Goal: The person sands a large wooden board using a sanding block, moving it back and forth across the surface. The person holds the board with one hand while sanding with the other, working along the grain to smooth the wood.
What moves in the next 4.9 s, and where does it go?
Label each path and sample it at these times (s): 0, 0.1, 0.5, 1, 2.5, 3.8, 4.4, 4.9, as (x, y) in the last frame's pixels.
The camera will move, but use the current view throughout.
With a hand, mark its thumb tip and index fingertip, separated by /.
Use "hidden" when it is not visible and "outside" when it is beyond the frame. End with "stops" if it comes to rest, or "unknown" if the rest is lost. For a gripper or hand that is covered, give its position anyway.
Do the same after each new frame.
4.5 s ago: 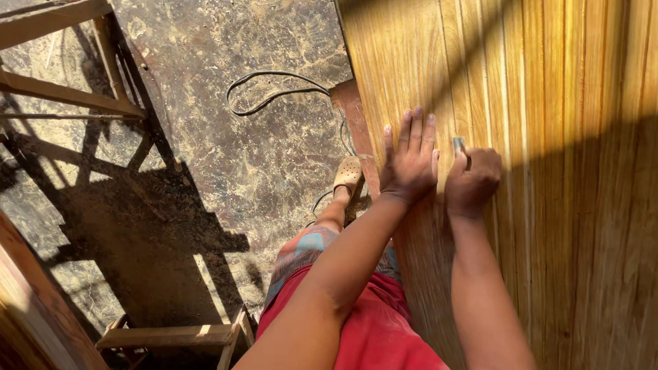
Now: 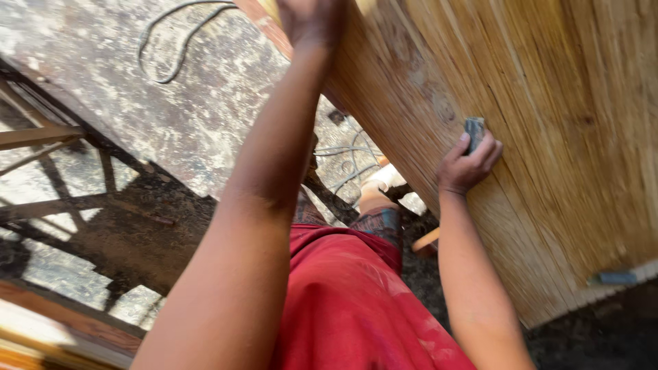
small grey sanding block: (474, 134) (471, 131) (471, 128) (473, 128) outside outside outside outside
right hand: (467, 130)/(482, 127) (463, 132)/(480, 129) (463, 144)/(475, 144) (474, 131)/(479, 125) outside outside outside outside

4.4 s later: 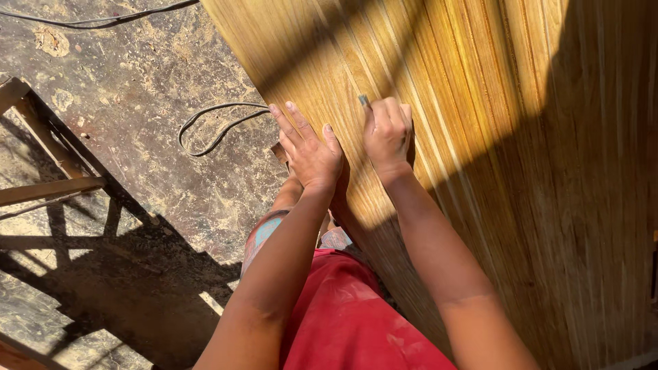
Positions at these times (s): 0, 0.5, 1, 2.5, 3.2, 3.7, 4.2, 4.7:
small grey sanding block: (364, 102) (330, 28) (329, 39) (358, 81) (344, 52) (354, 74) (375, 123) (392, 162)
left hand: (328, 127)/(286, 105) (326, 129)/(280, 94) (311, 43)/outside (312, 33)/outside (314, 38)/outside (312, 40)/(278, 3) (316, 43)/(289, 22) (311, 41)/(285, 21)
right hand: (371, 108)/(372, 106) (336, 44)/(340, 46) (339, 64)/(342, 64) (363, 77)/(363, 77) (356, 72)/(357, 69) (359, 89)/(362, 87) (382, 132)/(382, 131) (399, 169)/(402, 172)

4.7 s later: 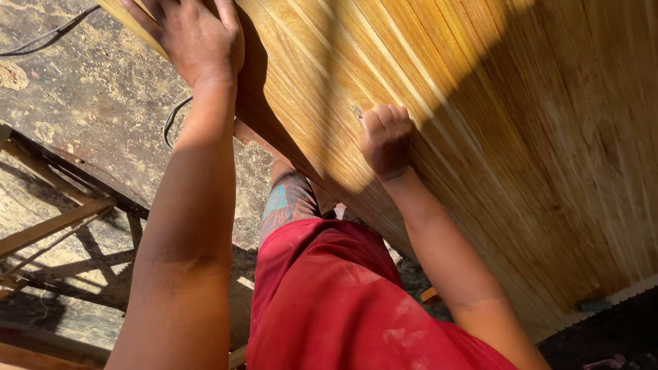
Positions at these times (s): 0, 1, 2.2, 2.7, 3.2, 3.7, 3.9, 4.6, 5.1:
small grey sanding block: (358, 113) (401, 150) (371, 101) (355, 66) (311, 22) (340, 79) (365, 117) (446, 179) (468, 202)
left hand: outside (327, 82)/(295, 36) (347, 113)/(329, 76) (345, 104)/(318, 58) (341, 108)/(309, 63) (330, 102)/(307, 60) (330, 108)/(310, 66) (336, 100)/(320, 55) (339, 100)/(324, 56)
right hand: (368, 120)/(371, 122) (408, 161)/(411, 163) (382, 115)/(386, 117) (367, 83)/(372, 85) (328, 44)/(331, 48) (353, 90)/(349, 88) (368, 113)/(366, 111) (444, 174)/(445, 175) (466, 200)/(468, 201)

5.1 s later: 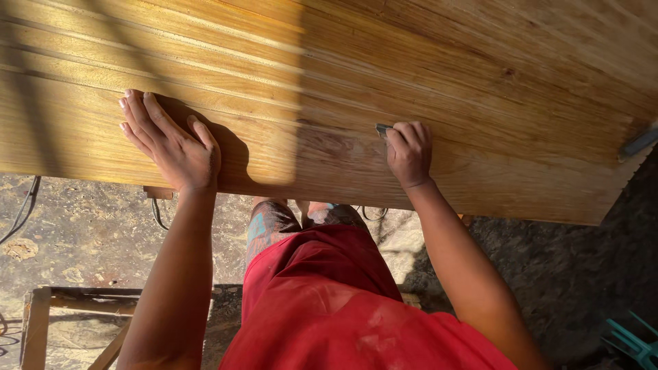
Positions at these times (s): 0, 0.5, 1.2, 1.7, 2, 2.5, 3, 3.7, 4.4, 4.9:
small grey sanding block: (382, 129) (326, 117) (370, 125) (348, 124) (377, 130) (398, 142) (409, 142) (464, 144) (481, 132) (465, 129)
left hand: (192, 116)/(143, 88) (221, 116)/(178, 93) (318, 126)/(282, 109) (314, 128)/(273, 112) (313, 139)/(275, 128) (314, 132)/(277, 116) (323, 128)/(288, 109) stops
right hand: (381, 129)/(381, 129) (336, 118)/(337, 119) (376, 124)/(384, 127) (347, 125)/(353, 126) (384, 135)/(387, 136) (399, 138)/(402, 140) (413, 139)/(413, 140) (455, 142)/(459, 145) (484, 132)/(487, 134) (466, 128)/(469, 133)

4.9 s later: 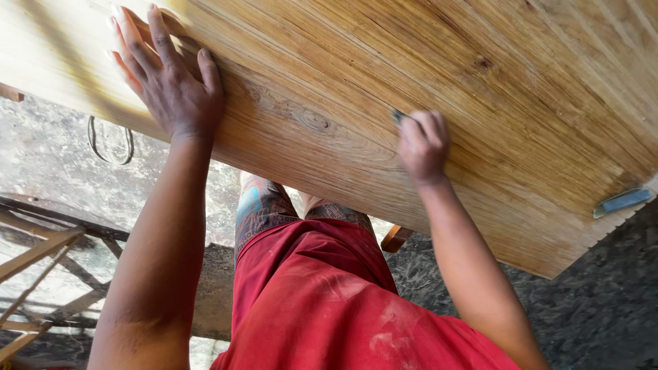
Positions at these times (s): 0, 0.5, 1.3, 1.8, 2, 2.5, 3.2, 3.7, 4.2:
small grey sanding block: (398, 116) (382, 105) (268, 31) (272, 52) (354, 91) (370, 95) (470, 149) (446, 137) (402, 119)
left hand: (205, 53)/(148, 6) (201, 53)/(144, 7) (202, 50)/(142, 2) (209, 57)/(158, 11) (207, 54)/(150, 6) (204, 55)/(151, 6) (204, 63)/(155, 14) (205, 60)/(153, 8) (271, 75)/(234, 22)
right hand: (399, 115)/(401, 121) (382, 96)/(386, 106) (288, 41)/(291, 48) (292, 59)/(295, 67) (358, 94)/(366, 103) (381, 107)/(384, 113) (460, 137)/(461, 149) (442, 135)/(444, 145) (419, 123)/(419, 131)

